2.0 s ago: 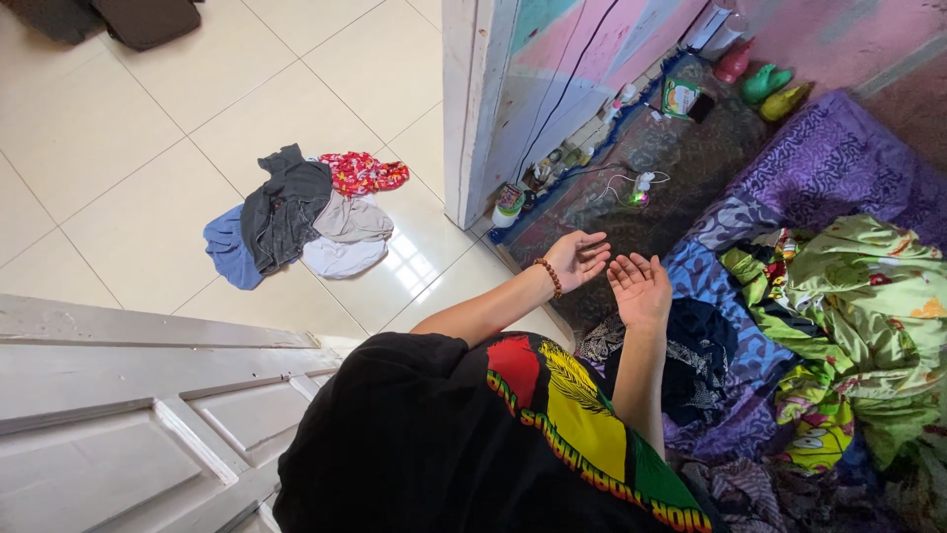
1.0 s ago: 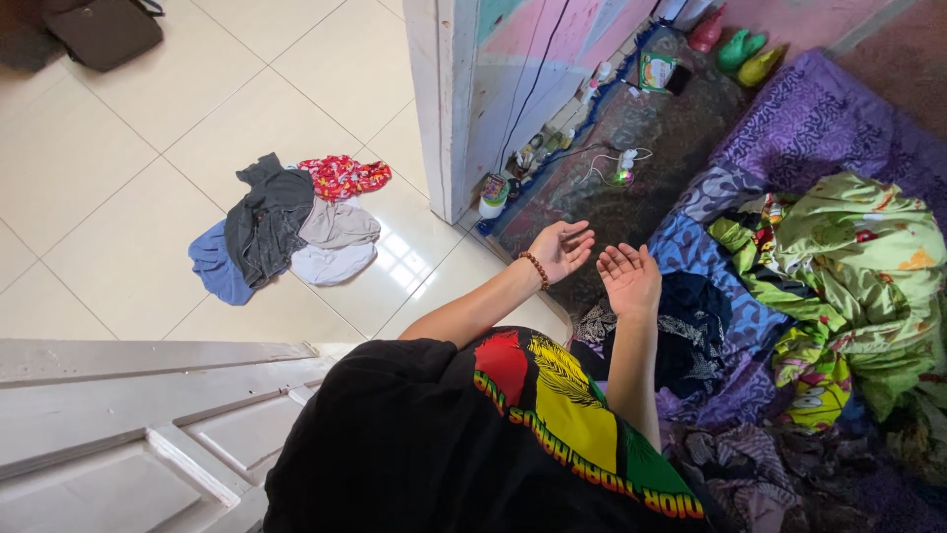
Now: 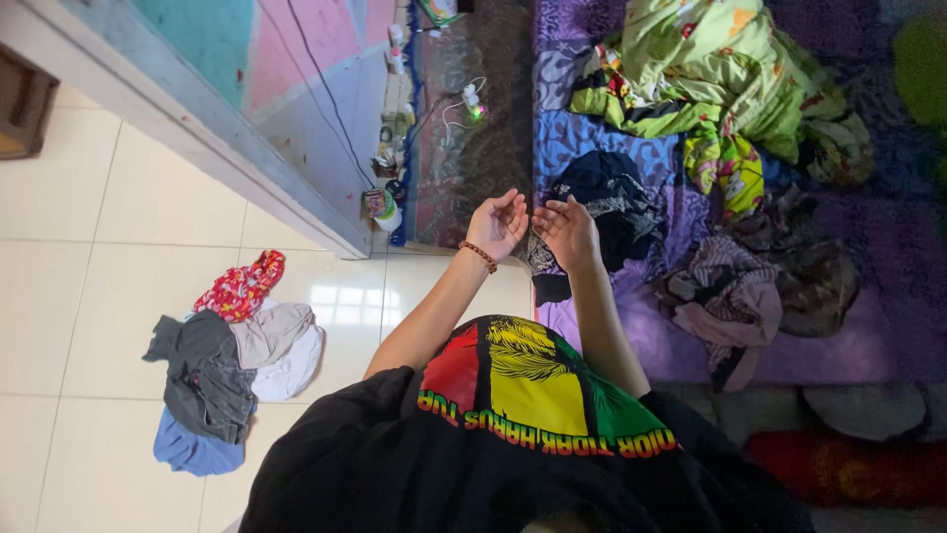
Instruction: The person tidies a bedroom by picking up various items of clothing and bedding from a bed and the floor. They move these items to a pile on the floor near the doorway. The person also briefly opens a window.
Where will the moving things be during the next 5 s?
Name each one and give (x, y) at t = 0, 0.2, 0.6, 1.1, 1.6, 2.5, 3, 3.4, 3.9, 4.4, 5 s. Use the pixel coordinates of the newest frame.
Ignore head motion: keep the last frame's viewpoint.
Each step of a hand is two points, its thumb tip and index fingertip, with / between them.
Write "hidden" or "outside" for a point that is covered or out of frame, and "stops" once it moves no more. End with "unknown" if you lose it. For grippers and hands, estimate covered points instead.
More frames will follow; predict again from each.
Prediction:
black garment: (555, 281) (555, 281) (555, 281) (555, 281) (555, 281) (555, 281) (555, 281) (555, 281) (555, 281) (555, 281) (685, 193)
left hand: (504, 197)/(513, 192) (523, 201)/(534, 194) (555, 212)/(565, 208) (587, 221)/(596, 220) (641, 224)/(647, 222) (640, 166)/(646, 167) (664, 178)/(669, 180) (661, 193)/(664, 196) (648, 196)/(649, 197) (630, 194)/(631, 196) (649, 183)/(651, 185)
right hand: (573, 198)/(551, 205) (593, 209)/(571, 214) (641, 238)/(616, 237) (704, 278)/(678, 272) (787, 319)/(763, 303) (754, 287)/(736, 269) (706, 272)/(690, 255) (685, 241)/(668, 227) (658, 247)/(642, 238) (644, 249)/(630, 262) (694, 215)/(688, 216)

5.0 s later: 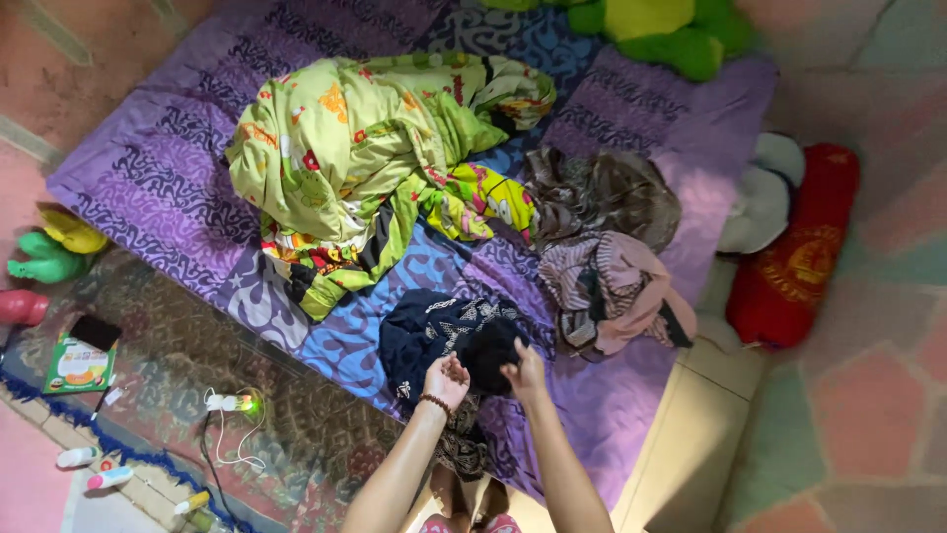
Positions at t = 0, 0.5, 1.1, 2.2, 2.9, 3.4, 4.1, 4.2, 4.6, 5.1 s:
black garment: (490, 355) (545, 290) (560, 364) (365, 421) outside outside outside stops
left hand: (449, 353)/(453, 351) (481, 292)/(524, 292) (517, 334)/(534, 324) (266, 388)/(310, 358) outside outside unknown
right hand: (516, 336)/(512, 339) (610, 330)/(587, 328) (723, 393)/(695, 357) (569, 347)/(493, 327) (159, 510)/outside outside outside outside outside (278, 527)/outside

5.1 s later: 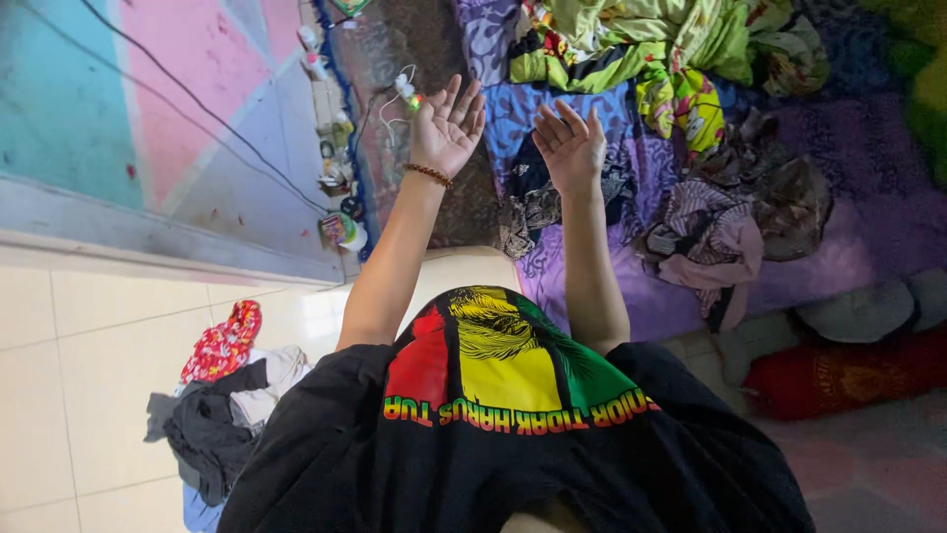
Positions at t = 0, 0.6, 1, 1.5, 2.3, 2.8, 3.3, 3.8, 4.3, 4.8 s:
left hand: (442, 93)/(455, 79) (589, 59)/(603, 48) (628, 14)/(645, 4) outside outside outside outside outside outside outside
right hand: (595, 111)/(558, 102) (741, 118)/(703, 100) (771, 101)/(740, 78) (726, 14)/(696, 1) outside outside outside outside outside outside

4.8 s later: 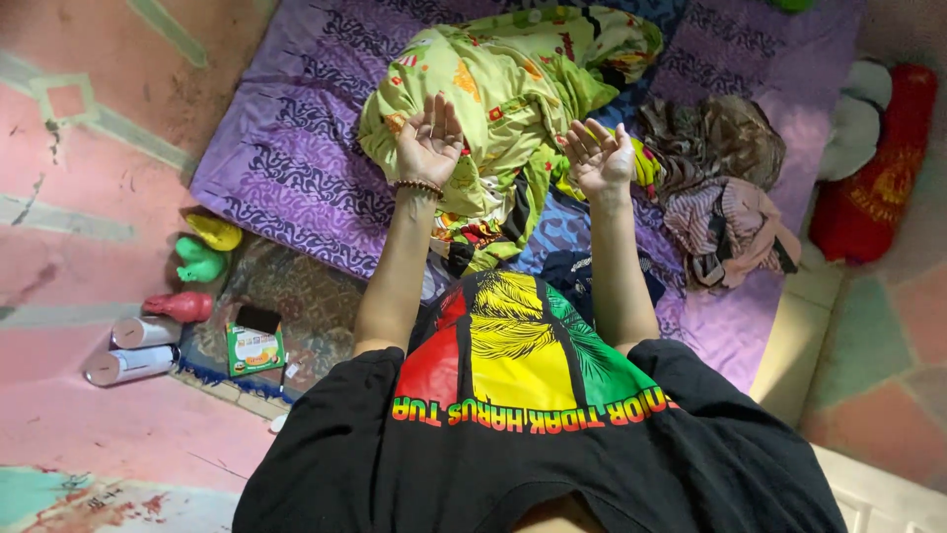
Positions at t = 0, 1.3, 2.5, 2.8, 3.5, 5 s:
light green cartoon-print bedsheet: (496, 111) (496, 111) (496, 111) (473, 113) (464, 123) (585, 249)
left hand: (421, 115)/(429, 96) (397, 152)/(402, 141) (406, 234)/(411, 228) (405, 250)/(409, 246) (440, 211)/(446, 207) (701, 332)/(714, 337)
right hand: (623, 126)/(589, 121) (529, 132)/(498, 135) (460, 157)/(476, 167) (433, 159)/(441, 165) (497, 155)/(493, 155) (780, 424)/(775, 424)

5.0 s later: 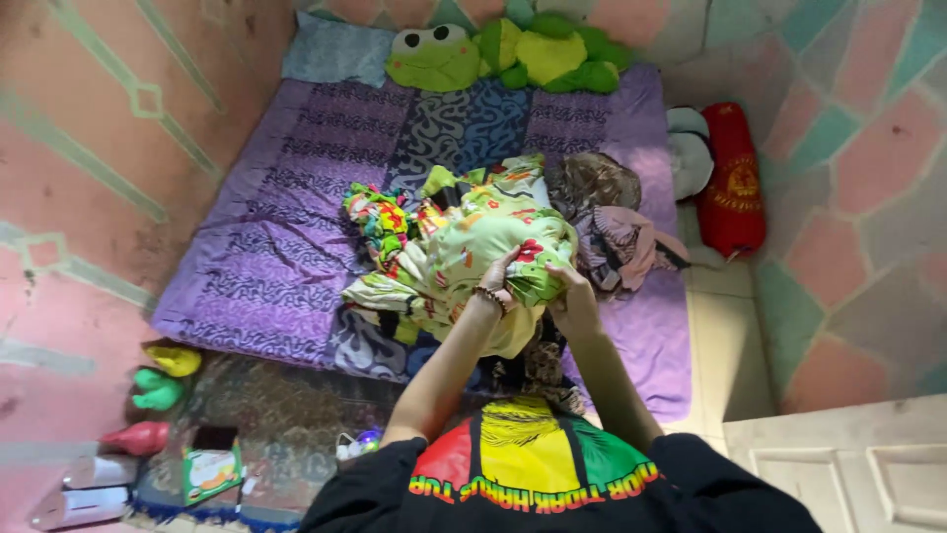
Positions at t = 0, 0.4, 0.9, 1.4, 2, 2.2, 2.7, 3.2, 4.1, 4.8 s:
light green cartoon-print bedsheet: (481, 259) (501, 279) (613, 314) (715, 405) outside outside outside outside hidden outside
left hand: (518, 245)/(531, 249) (523, 281)/(536, 278) (648, 308)/(653, 308) (728, 379)/(735, 381) (737, 514)/(746, 504) outside outside outside outside outside
right hand: (553, 264)/(553, 269) (561, 299)/(554, 295) (765, 352)/(737, 338) (891, 442)/(851, 423) outside outside outside outside outside outside

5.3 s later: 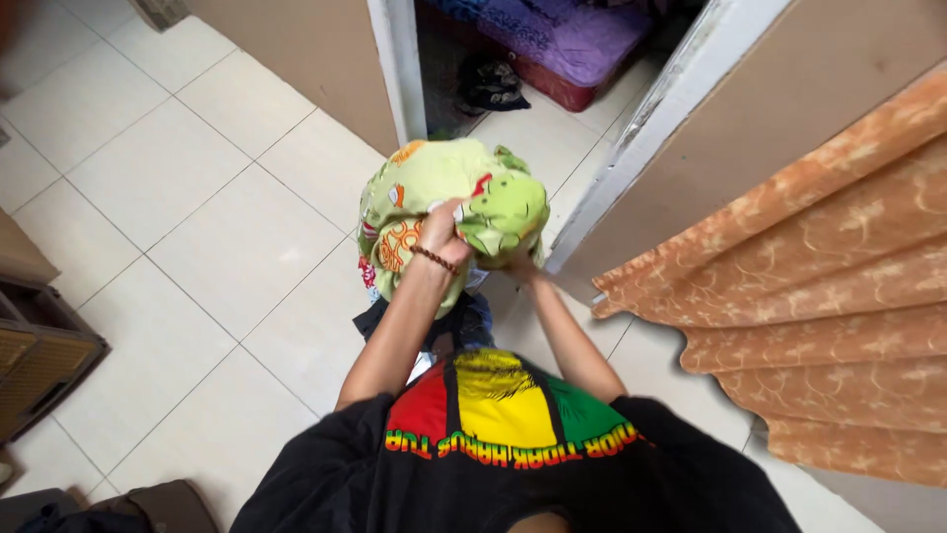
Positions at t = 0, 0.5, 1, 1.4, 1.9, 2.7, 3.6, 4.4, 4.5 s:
light green cartoon-print bedsheet: (448, 207) (463, 224) (433, 231) (436, 259) (444, 362) stops
left hand: (469, 201)/(482, 197) (468, 202)/(482, 195) (425, 202)/(435, 191) (434, 223)/(443, 213) (455, 238)/(452, 230) (510, 236)/(516, 230) (489, 267)/(498, 260) (455, 304)/(464, 295) (452, 297)/(460, 288)
right hand: (494, 250)/(505, 219) (495, 240)/(494, 231) (463, 279)/(456, 260) (489, 272)/(483, 254) (535, 235)/(523, 239) (609, 228)/(586, 232) (593, 283)/(569, 284) (582, 317)/(552, 319) (584, 307)/(553, 310)

